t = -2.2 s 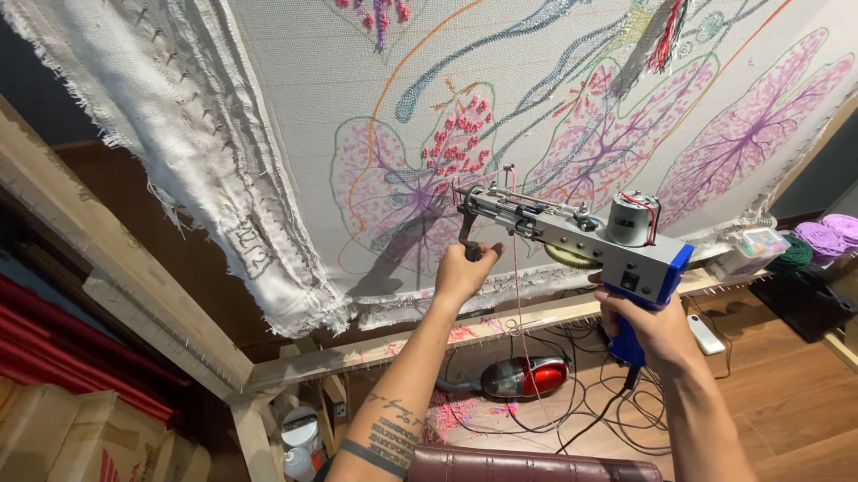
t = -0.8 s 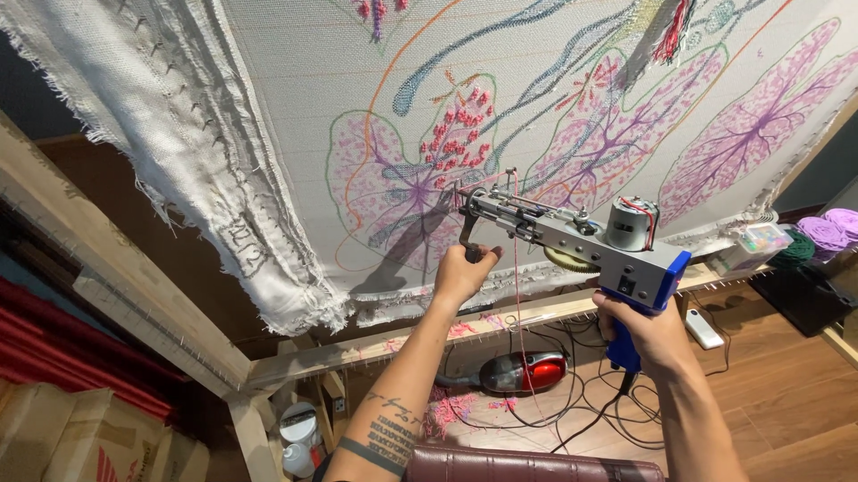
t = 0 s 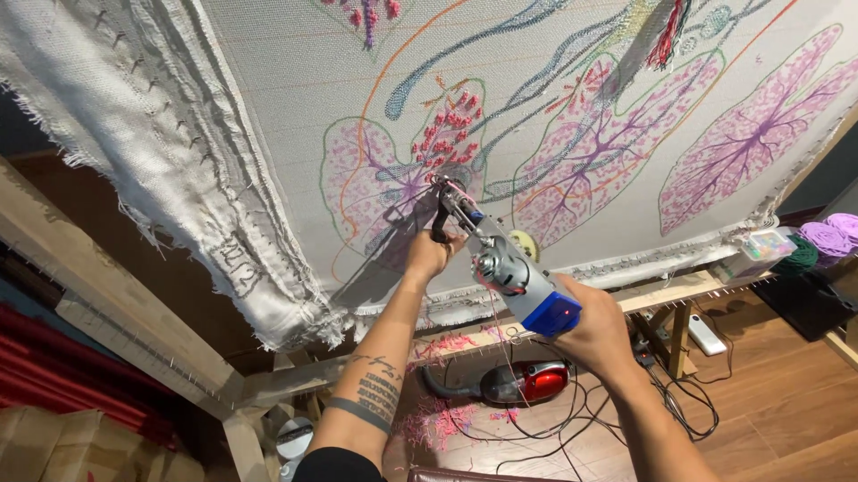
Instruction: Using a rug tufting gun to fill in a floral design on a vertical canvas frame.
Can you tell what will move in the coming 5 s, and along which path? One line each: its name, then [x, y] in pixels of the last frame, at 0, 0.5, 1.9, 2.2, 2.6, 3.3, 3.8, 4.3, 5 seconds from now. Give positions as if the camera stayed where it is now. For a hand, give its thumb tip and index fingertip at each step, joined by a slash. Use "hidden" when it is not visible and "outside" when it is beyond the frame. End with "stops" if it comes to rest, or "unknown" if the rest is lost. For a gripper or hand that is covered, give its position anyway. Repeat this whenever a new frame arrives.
blue and silver tufting gun: [512, 268] [514, 258] [536, 262] [539, 252] [540, 254] [529, 265] [521, 263] [529, 258] [532, 260]
left hand: [462, 242]/[457, 243] [456, 233]/[450, 249] [424, 221]/[411, 223] [409, 215]/[410, 215] [417, 221]/[414, 221] [430, 237]/[427, 237] [429, 222]/[417, 231] [423, 224]/[412, 228] [405, 217]/[407, 221]
right hand: [535, 330]/[547, 295] [526, 307]/[536, 300] [506, 306]/[497, 285] [503, 292]/[497, 273] [510, 300]/[501, 279] [591, 297]/[567, 251] [572, 292]/[558, 255] [526, 326]/[529, 308] [502, 308]/[499, 290]

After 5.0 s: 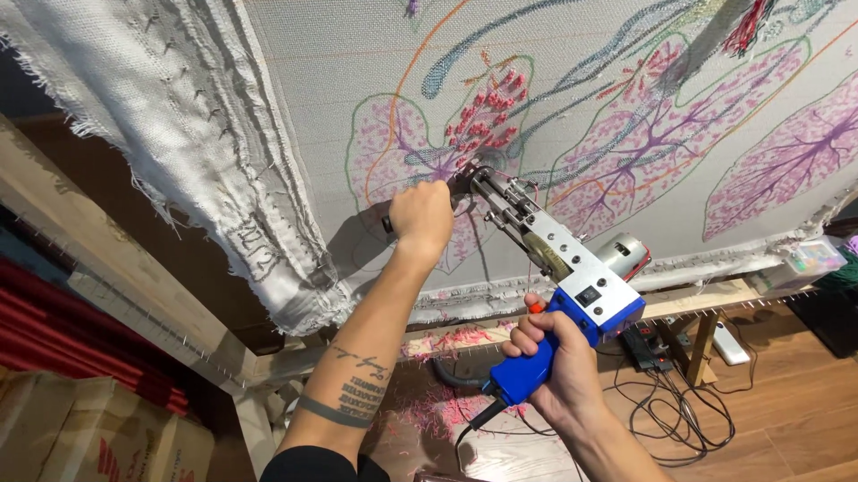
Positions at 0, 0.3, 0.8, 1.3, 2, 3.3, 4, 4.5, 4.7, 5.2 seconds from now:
blue and silver tufting gun: [571, 268] [576, 271] [574, 268] [576, 265] [581, 262] [571, 266] [550, 277] [570, 273] [570, 275] [558, 267]
left hand: [432, 207]/[434, 211] [431, 212]/[434, 214] [433, 210]/[434, 213] [435, 213]/[435, 215] [465, 218]/[449, 228] [461, 222]/[457, 233] [463, 227]/[459, 238] [454, 219]/[440, 223] [453, 219]/[438, 222] [461, 220]/[453, 231]
right hand: [537, 320]/[533, 299] [538, 322]/[531, 297] [538, 322]/[532, 297] [541, 319]/[534, 297] [574, 332]/[571, 329] [556, 351]/[566, 335] [594, 355]/[593, 294] [557, 339]/[554, 330] [543, 337]/[533, 311] [578, 336]/[586, 323]

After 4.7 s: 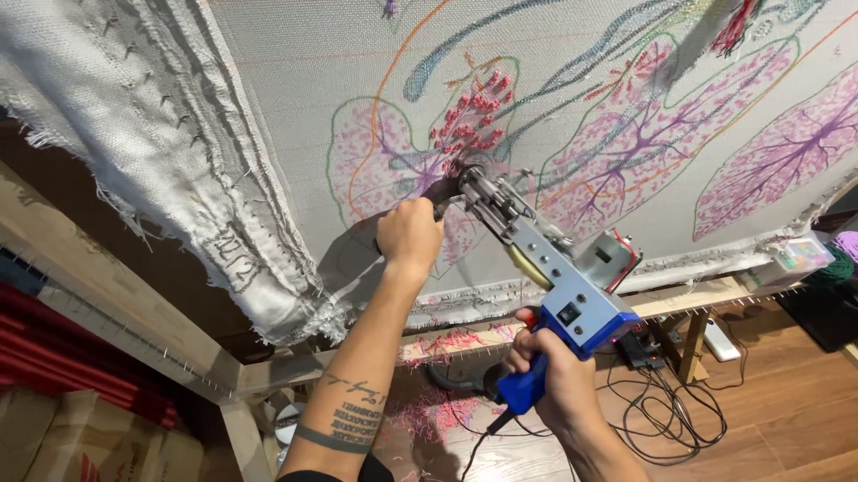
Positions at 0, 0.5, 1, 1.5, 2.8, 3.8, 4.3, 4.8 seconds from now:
blue and silver tufting gun: [556, 274] [545, 266] [556, 263] [560, 265] [707, 317] [659, 329] [667, 335] [664, 338]
left hand: [438, 220]/[423, 223] [446, 220]/[439, 232] [445, 220]/[441, 230] [448, 218]/[433, 225] [549, 255]/[546, 249] [487, 236]/[477, 237] [470, 198]/[467, 201] [481, 242]/[483, 223]
right hand: [530, 339]/[520, 312] [567, 336]/[574, 322] [569, 337]/[574, 333] [555, 337]/[550, 313] [697, 398]/[696, 357] [657, 410]/[660, 369] [665, 423]/[659, 373] [666, 425]/[658, 375]

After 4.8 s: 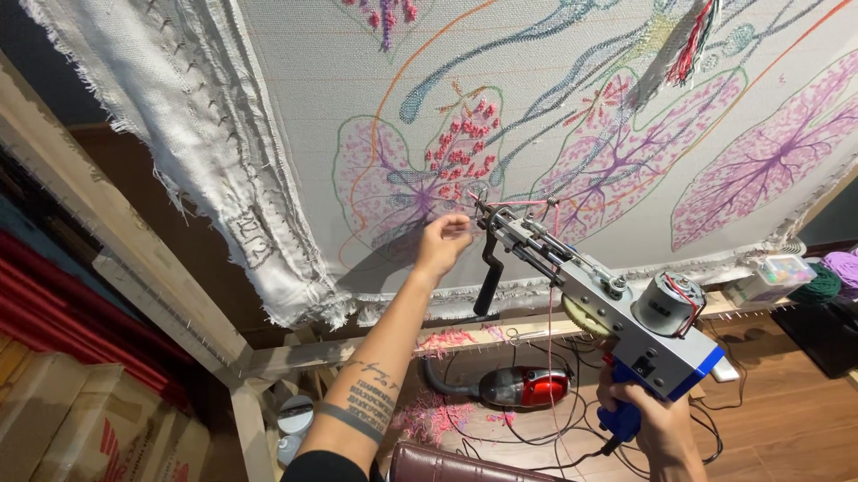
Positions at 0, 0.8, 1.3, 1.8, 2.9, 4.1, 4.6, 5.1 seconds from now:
blue and silver tufting gun: [617, 316] [613, 325] [591, 279] [585, 275] [593, 258] [600, 247] [625, 279] [593, 269]
pink yarn strand: [551, 328] [508, 347] [466, 372] [457, 375] [473, 347] [484, 325] [515, 327] [521, 309]
left hand: [468, 239]/[470, 223] [496, 321]/[515, 307] [488, 300]/[499, 304] [479, 321]/[494, 321] [488, 293]/[505, 290] [502, 285]/[506, 287] [508, 282]/[515, 274] [493, 251]/[476, 270]
right hand: [617, 392]/[612, 349] [648, 401]/[631, 373] [646, 350]/[618, 315] [634, 337]/[594, 307] [646, 324]/[602, 303] [644, 293]/[616, 298] [639, 343]/[629, 317] [598, 336]/[602, 323]

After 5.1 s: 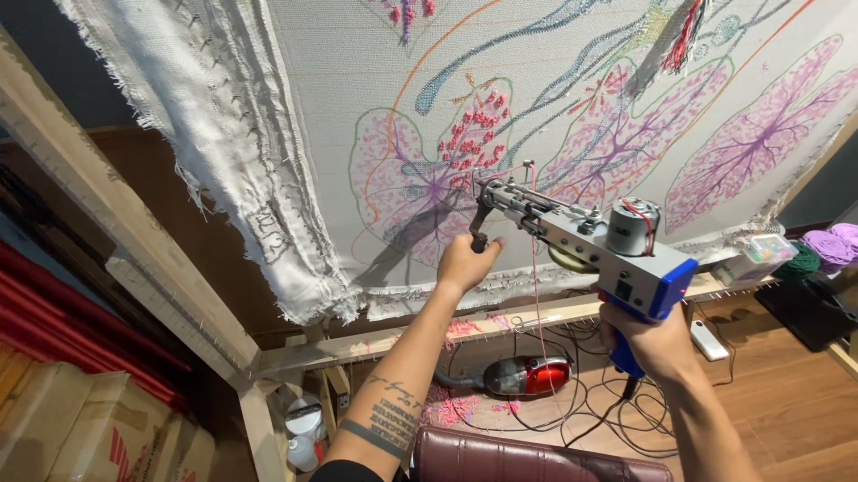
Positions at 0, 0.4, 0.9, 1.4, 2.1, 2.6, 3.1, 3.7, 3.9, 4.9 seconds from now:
blue and silver tufting gun: [597, 254] [586, 252] [598, 244] [595, 218] [470, 189] [433, 236] [394, 253] [408, 254] [428, 238] [566, 248]
pink yarn strand: [535, 295] [535, 295] [527, 305] [525, 312] [506, 305] [593, 263] [512, 161] [390, 355] [386, 355] [448, 349]
left hand: [501, 244]/[485, 263] [496, 244]/[486, 261] [525, 257]/[522, 246] [500, 239]/[514, 234] [400, 218]/[415, 217] [374, 255]/[393, 255] [322, 284]/[338, 280] [327, 281]/[341, 280] [343, 269]/[357, 266] [474, 259]/[465, 261]
right hand: [605, 315]/[609, 302] [592, 308]/[595, 316] [626, 306]/[620, 282] [721, 284]/[638, 253] [620, 380]/[630, 385] outside outside [454, 182]/[443, 178] [490, 236]/[464, 229] [586, 301]/[581, 275]

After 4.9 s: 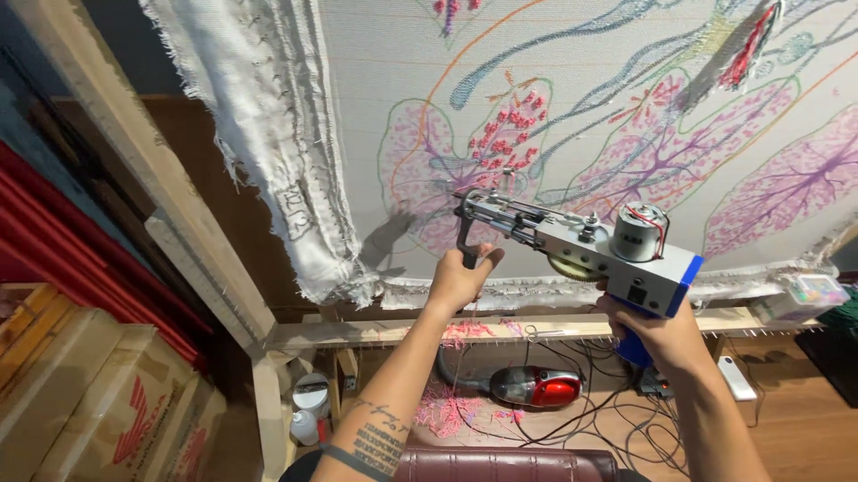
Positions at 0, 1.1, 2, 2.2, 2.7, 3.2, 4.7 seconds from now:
blue and silver tufting gun: [597, 257] [617, 264] [576, 240] [575, 236] [591, 239] [653, 268] [603, 254]
pink yarn strand: [463, 341] [516, 252] [516, 252] [516, 252] [516, 252] [539, 277] [511, 272]
left hand: [499, 257]/[489, 258] [513, 238]/[501, 257] [495, 220]/[486, 228] [494, 213]/[483, 226] [510, 216]/[501, 232] [557, 241]/[561, 250] [538, 238]/[528, 247]
right hand: [611, 314]/[609, 287] [610, 304]/[622, 300] [567, 281]/[567, 272] [568, 280]/[567, 271] [579, 282]/[578, 284] [651, 326]/[649, 293] [603, 305]/[601, 284]

